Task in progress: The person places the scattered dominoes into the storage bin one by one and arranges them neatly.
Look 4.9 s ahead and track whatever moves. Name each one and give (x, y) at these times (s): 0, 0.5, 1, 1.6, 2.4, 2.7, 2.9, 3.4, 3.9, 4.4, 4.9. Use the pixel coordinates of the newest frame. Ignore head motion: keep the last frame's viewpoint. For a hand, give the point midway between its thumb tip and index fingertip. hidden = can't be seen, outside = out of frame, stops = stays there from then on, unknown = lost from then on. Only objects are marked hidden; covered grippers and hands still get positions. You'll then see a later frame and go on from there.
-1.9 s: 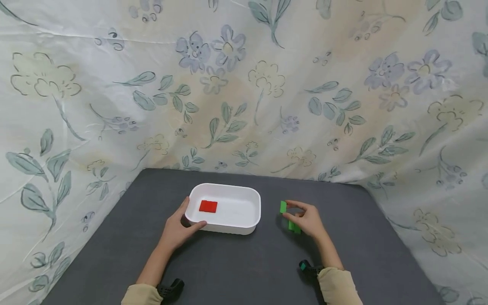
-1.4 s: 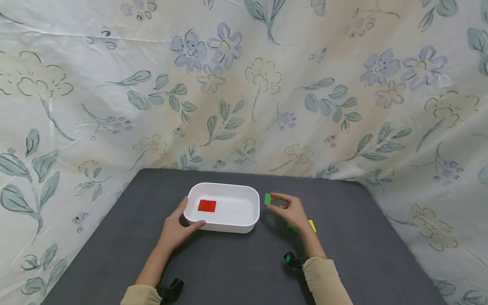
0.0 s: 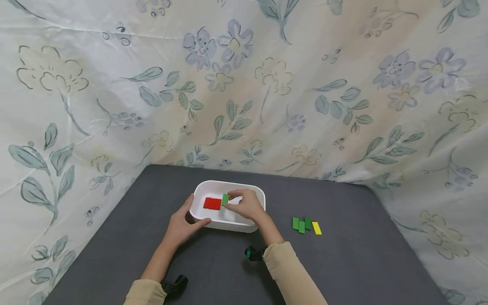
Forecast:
right hand: (227, 201) (225, 205) (226, 206) (225, 206) (225, 203) (226, 192) (231, 191) (252, 195) (279, 202) (295, 209) (296, 223)

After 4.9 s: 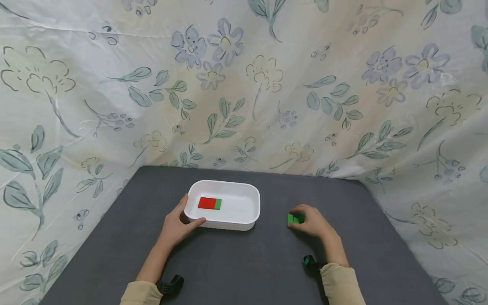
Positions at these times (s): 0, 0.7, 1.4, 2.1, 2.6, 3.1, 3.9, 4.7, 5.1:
light green domino: (290, 219) (290, 219) (289, 218) (287, 217) (287, 208) (282, 202) (247, 190) (225, 192) (224, 195)
right hand: (291, 220) (291, 221) (293, 220) (291, 218) (291, 210) (285, 203) (251, 192) (228, 194) (227, 196)

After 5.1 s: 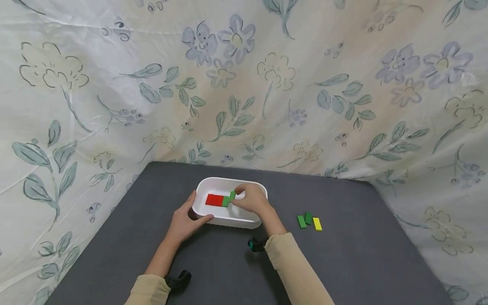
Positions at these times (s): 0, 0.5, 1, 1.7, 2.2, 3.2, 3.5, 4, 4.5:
right hand: (235, 198) (235, 203) (234, 203) (233, 203) (236, 191) (290, 207) (303, 212) (304, 222) (303, 224)

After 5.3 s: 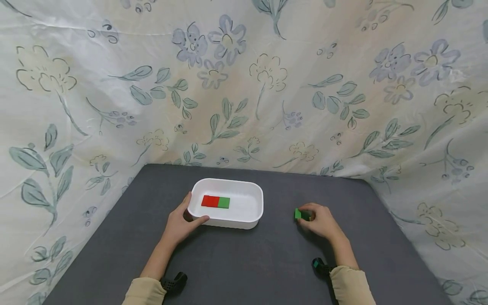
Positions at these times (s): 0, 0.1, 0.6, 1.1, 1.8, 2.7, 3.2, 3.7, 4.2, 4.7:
light green domino: (297, 214) (298, 212) (297, 205) (294, 204) (271, 197) (244, 195) (238, 195) (235, 198) (233, 202) (233, 202)
right hand: (301, 216) (301, 214) (301, 207) (296, 206) (273, 200) (246, 197) (240, 197) (238, 198) (237, 203) (236, 203)

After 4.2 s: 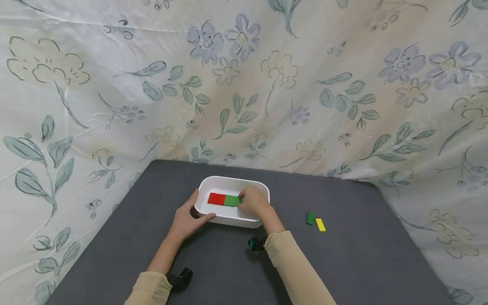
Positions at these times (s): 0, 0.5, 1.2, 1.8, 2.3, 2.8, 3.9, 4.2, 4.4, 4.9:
right hand: (241, 202) (240, 203) (238, 199) (247, 186) (276, 199) (297, 205) (315, 219) stops

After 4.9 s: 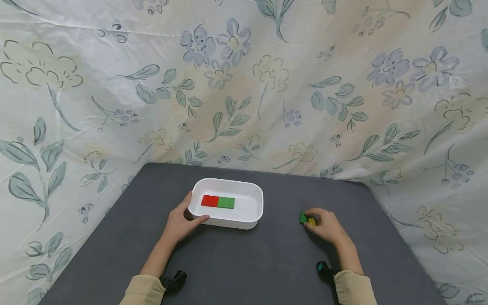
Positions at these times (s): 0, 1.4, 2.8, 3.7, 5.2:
dark green domino: (303, 219) (292, 202) (238, 191) (236, 198) (233, 201)
right hand: (307, 220) (295, 205) (240, 194) (239, 200) (235, 197)

